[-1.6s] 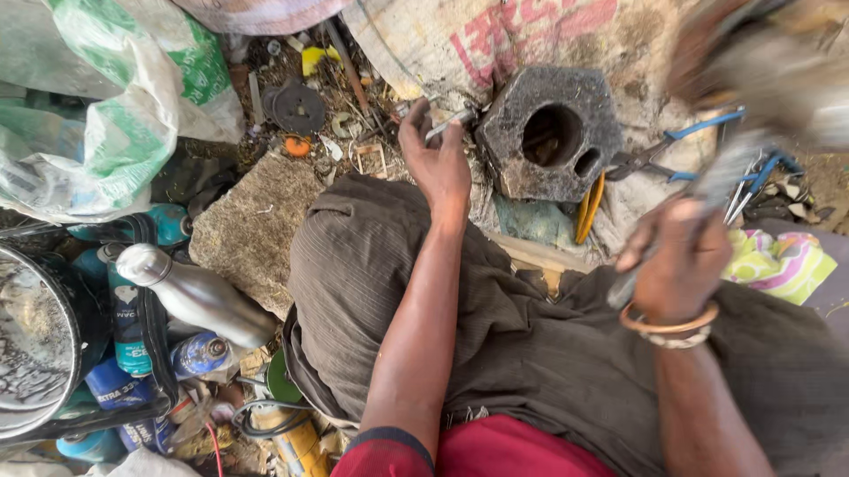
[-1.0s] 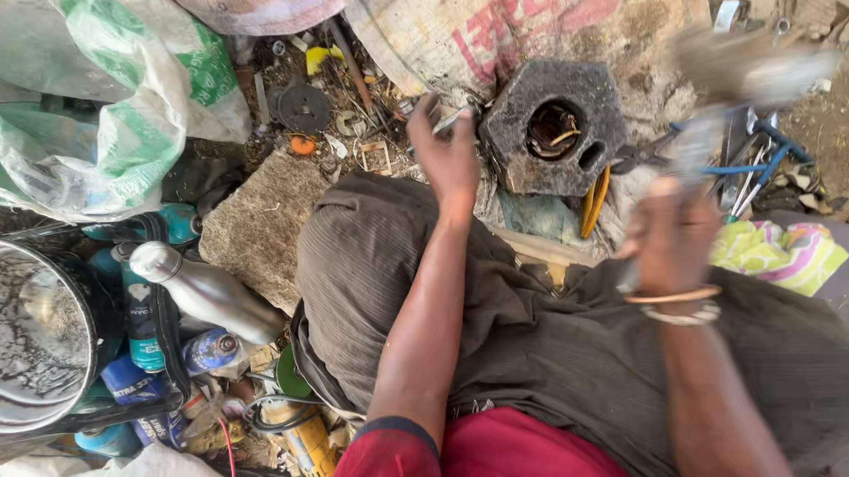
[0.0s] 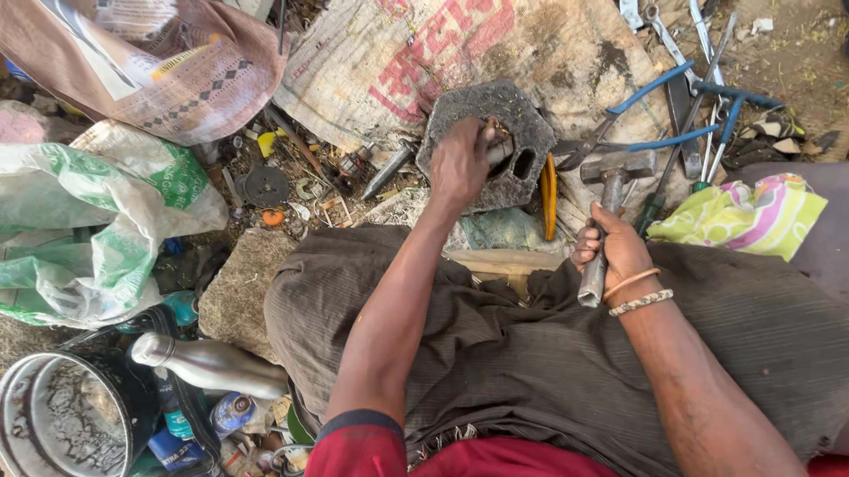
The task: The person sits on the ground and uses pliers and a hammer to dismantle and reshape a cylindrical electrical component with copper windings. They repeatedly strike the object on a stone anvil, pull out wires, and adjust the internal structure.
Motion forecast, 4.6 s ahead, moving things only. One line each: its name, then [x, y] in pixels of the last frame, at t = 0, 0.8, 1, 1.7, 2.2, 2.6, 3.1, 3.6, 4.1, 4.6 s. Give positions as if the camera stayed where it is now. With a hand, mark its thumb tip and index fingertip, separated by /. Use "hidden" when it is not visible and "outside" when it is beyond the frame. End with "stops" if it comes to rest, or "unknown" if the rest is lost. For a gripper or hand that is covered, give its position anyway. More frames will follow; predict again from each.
metal-handled hammer: [606, 219] [592, 249] [589, 239] stops
cylindrical motor stator with copper windings: [495, 146] [472, 169] [473, 168] [465, 184] [471, 185] [469, 182] [483, 177] [485, 181] [494, 166] [535, 165]
flat dark steel chisel: [685, 126] [685, 126] [685, 126] [685, 126] [685, 126] [685, 126] [685, 126] [685, 126] [676, 93] [720, 86]
left hand: [488, 127]/[482, 131] [468, 180]/[459, 175] [465, 183]/[458, 170] [462, 204]/[457, 164] [468, 200]/[460, 166] [374, 143]/[366, 137] [395, 162]/[383, 152] [491, 197]/[474, 158] [504, 206]/[482, 151] [531, 209]/[538, 138]
right hand: [596, 204]/[598, 224] [560, 235]/[594, 186] [492, 218]/[526, 145] [474, 219]/[482, 151] [475, 226]/[489, 149] [466, 231]/[487, 141] [469, 212]/[493, 146] [662, 121]/[676, 105] [675, 120]/[707, 95] [727, 88]/[751, 77]

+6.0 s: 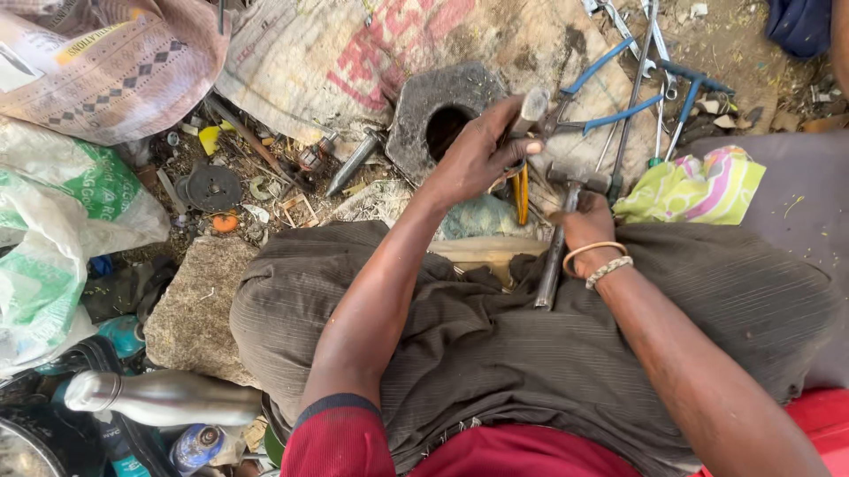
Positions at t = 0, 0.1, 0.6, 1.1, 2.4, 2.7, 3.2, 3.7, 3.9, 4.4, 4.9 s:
metal-handled hammer: [562, 228] [560, 225] [580, 209] [724, 199] [642, 200] [696, 208] [803, 223] [805, 285] [778, 263] stops
cylindrical motor stator with copper windings: [515, 148] [517, 151] [514, 150] hidden [515, 131] [515, 133] [515, 136] [515, 140] [518, 141] hidden hidden
flat dark steel chisel: [528, 117] [531, 119] [544, 126] [542, 131] [505, 116] [539, 142] [541, 145] [519, 121] [523, 123] [522, 124] [522, 131]
left hand: [539, 143]/[527, 88] [540, 148]/[534, 97] [550, 157]/[552, 93] [553, 158]/[564, 108] [541, 141]/[528, 115] [562, 156]/[577, 108] [564, 154]/[582, 105] [559, 136]/[557, 77] [552, 144]/[551, 87] [558, 144]/[559, 86] [557, 148]/[566, 93]
right hand: [548, 213]/[570, 193] [547, 220]/[573, 197] [570, 186]/[566, 195] [654, 214]/[696, 162] [601, 227]/[610, 213] [813, 276]/[822, 258] [726, 251]/[741, 254] [752, 269]/[773, 269] [710, 262]/[734, 265] [726, 254]/[736, 260] [722, 256]/[735, 259]

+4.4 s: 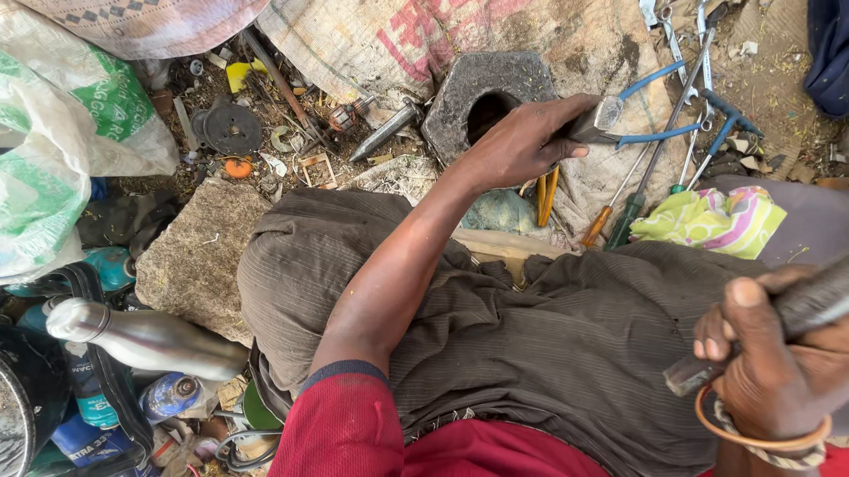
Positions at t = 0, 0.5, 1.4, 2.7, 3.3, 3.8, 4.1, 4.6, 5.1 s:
metal-handled hammer: [812, 302] [810, 305] [711, 213] [585, 214] [585, 206] stops
cylindrical motor stator with copper windings: hidden hidden hidden [542, 143] [535, 154] [537, 151] [526, 153] [532, 149] [538, 147]
flat dark steel chisel: [593, 123] [593, 131] [591, 138] [564, 129] [555, 156] [715, 94] [665, 106] [598, 118] [598, 118]
left hand: [588, 155]/[602, 97] [587, 159]/[607, 105] [578, 160]/[591, 117] [560, 161]/[566, 109] [532, 191]/[555, 121] [533, 196]/[548, 121] [517, 194]/[539, 119] [506, 186]/[544, 118] [532, 181]/[543, 115]
right hand: [746, 290]/[754, 298] [744, 292]/[755, 297] [618, 233]/[637, 228] [572, 203]/[583, 194] [536, 168]/[559, 138] [711, 118]/[735, 109] [691, 123]/[692, 129] [584, 217]/[623, 192] [668, 230]/[673, 237]

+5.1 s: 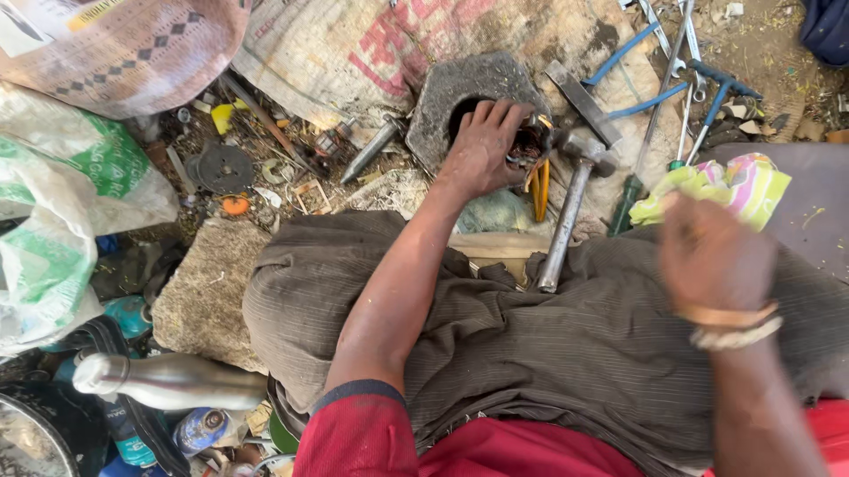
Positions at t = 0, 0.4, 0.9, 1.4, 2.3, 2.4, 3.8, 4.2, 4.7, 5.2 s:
cylindrical motor stator with copper windings: [529, 140] [531, 139] [531, 139] [533, 140] [528, 140] [529, 139] [513, 157] [510, 152] [430, 95] [400, 96]
blue-handled metal snips: [584, 106] [584, 106] [584, 106] [584, 106] [584, 106] [584, 106] [584, 106] [607, 101] outside [578, 171]
orange-handled screwdriver: [594, 202] [575, 223] [584, 194] [591, 198] [557, 217] [554, 232] [598, 189] stops
left hand: [527, 175]/[530, 108] [527, 172]/[531, 105] [523, 178]/[533, 107] [524, 179]/[535, 104] [526, 174]/[526, 106] [527, 171]/[523, 105] [501, 188]/[518, 120] [496, 186]/[522, 116] [461, 130]/[397, 58] [437, 137]/[373, 62]
right hand: [670, 210]/[677, 216] [590, 256]/[588, 227] [611, 216]/[596, 198] [616, 223]/[608, 204] [564, 259]/[564, 222] [549, 250]/[555, 222] [649, 127]/[642, 112] [646, 125]/[636, 114] [775, 110]/[763, 120] [592, 171]/[560, 125]

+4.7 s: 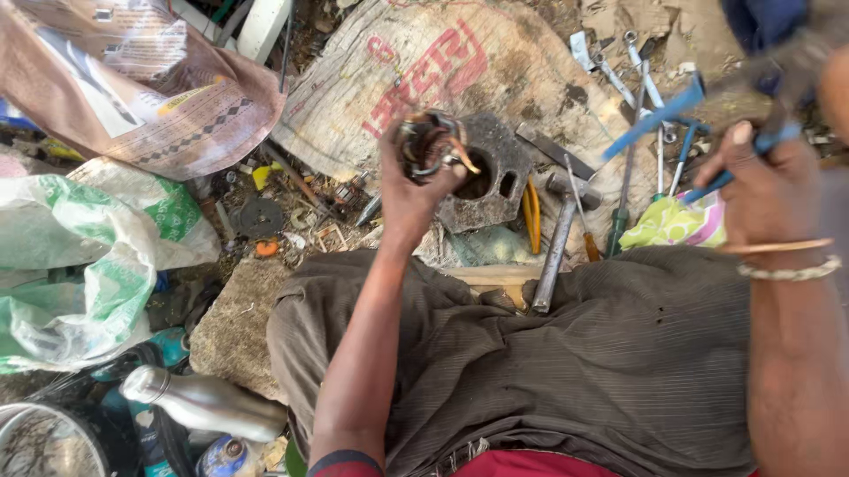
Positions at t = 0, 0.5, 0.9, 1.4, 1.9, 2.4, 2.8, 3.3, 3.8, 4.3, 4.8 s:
cylindrical motor stator with copper windings: [430, 146] [406, 148] [436, 135] [425, 130] [441, 144] [460, 155] [444, 153] [454, 150] [475, 163] [457, 158] [472, 163]
blue-handled metal snips: [769, 73] [510, 141] [478, 145] [471, 182] [464, 199] [485, 212] [478, 208] [462, 207] [481, 221] stops
left hand: [457, 172]/[402, 119] [438, 180]/[383, 124] [406, 143]/[405, 115] [388, 135]/[407, 113] [451, 146]/[439, 118] [464, 147]/[468, 135] [421, 133]/[436, 123] [441, 138]/[458, 122] [477, 155]/[485, 141] [435, 141]/[454, 124] [470, 156]/[483, 142]
right hand: [734, 137]/[726, 146] [566, 192]/[536, 158] [531, 247]/[511, 173] [518, 265]/[506, 209] [515, 266]/[496, 243] [509, 255]/[502, 237] [506, 263]/[513, 228] [519, 249]/[485, 250] [499, 261]/[494, 254] [499, 268]/[494, 254] [511, 254]/[492, 252]

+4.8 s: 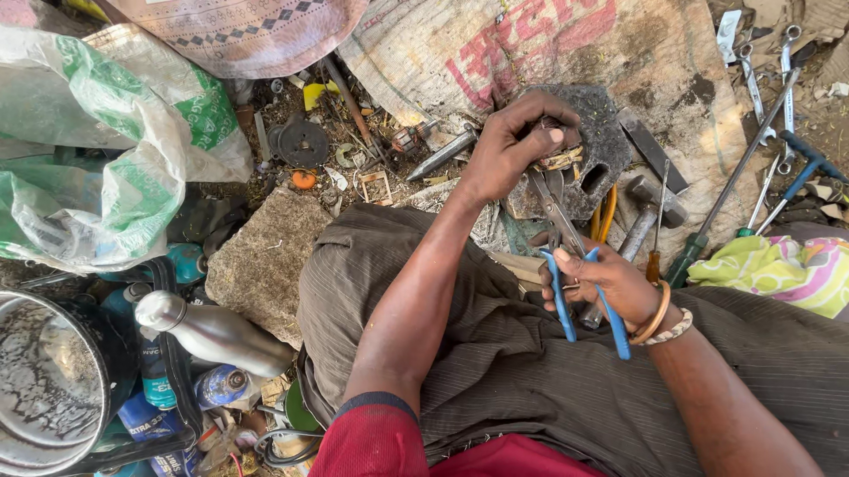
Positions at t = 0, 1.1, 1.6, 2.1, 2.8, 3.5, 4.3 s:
cylindrical motor stator with copper windings: [550, 143] [524, 132] [538, 132] [494, 118] [527, 120] [534, 119] [546, 125]
blue-handled metal snips: [556, 216] [559, 210] [565, 198] [740, 163] [720, 177] stops
orange-handled screwdriver: [657, 242] [657, 242] [657, 242] [657, 242] [694, 210] [543, 242] [605, 238]
left hand: [554, 137]/[570, 122] [501, 112]/[527, 89] [520, 118]/[540, 100] [457, 97]/[487, 63] [498, 89]/[525, 63] [523, 93]/[536, 71] [539, 95]/[541, 71]
right hand: [562, 254]/[538, 244] [570, 256]/[537, 245] [558, 242]/[538, 230] [689, 202]/[750, 175] [700, 197]/[720, 175] [641, 237]/[610, 203] [614, 215]/[645, 205]

